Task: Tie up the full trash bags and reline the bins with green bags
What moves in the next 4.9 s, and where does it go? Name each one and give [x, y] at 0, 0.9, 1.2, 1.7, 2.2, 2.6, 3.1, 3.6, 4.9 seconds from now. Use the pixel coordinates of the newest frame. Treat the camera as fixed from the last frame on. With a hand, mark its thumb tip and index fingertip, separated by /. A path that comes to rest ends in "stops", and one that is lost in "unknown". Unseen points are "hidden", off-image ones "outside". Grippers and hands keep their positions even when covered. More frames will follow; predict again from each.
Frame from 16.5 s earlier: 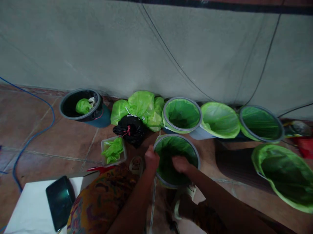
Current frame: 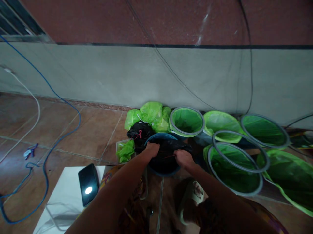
left hand: [157, 152]/[158, 149] [166, 134]/[169, 137] [170, 129]/[172, 129] [177, 128]/[181, 123] [167, 133]/[171, 136] [173, 143]/[174, 147] [174, 149]/[176, 152] [174, 148]/[175, 151] [173, 139]/[176, 141]
right hand: [177, 156]/[175, 158] [172, 143]/[168, 145] [173, 138]/[171, 139] [169, 140]/[169, 134] [170, 138]/[169, 145] [176, 135]/[175, 139] [174, 137]/[172, 137] [175, 138]/[174, 137] [176, 143]/[172, 139]

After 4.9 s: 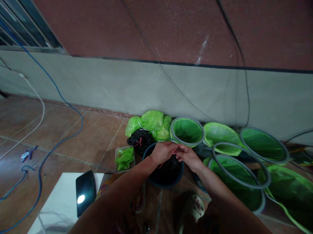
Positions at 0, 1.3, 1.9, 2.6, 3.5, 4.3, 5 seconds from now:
left hand: [174, 150]/[176, 151] [173, 148]/[172, 152] [173, 150]/[173, 153] [172, 149]/[173, 153] [172, 148]/[175, 150] [170, 147]/[171, 150] [165, 145]/[169, 146]
right hand: [176, 154]/[173, 150] [197, 149]/[196, 143] [178, 151]/[175, 154] [178, 153]/[174, 155] [171, 154]/[169, 145] [173, 152]/[168, 152] [173, 155]/[171, 152]

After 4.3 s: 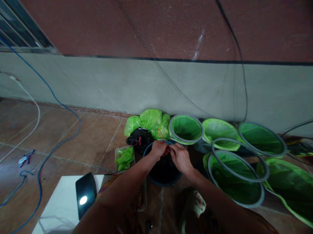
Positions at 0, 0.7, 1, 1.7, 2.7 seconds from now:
left hand: [169, 145]/[170, 149] [165, 144]/[168, 144] [171, 152]/[171, 153] [172, 152]/[170, 153] [166, 151]/[165, 153]

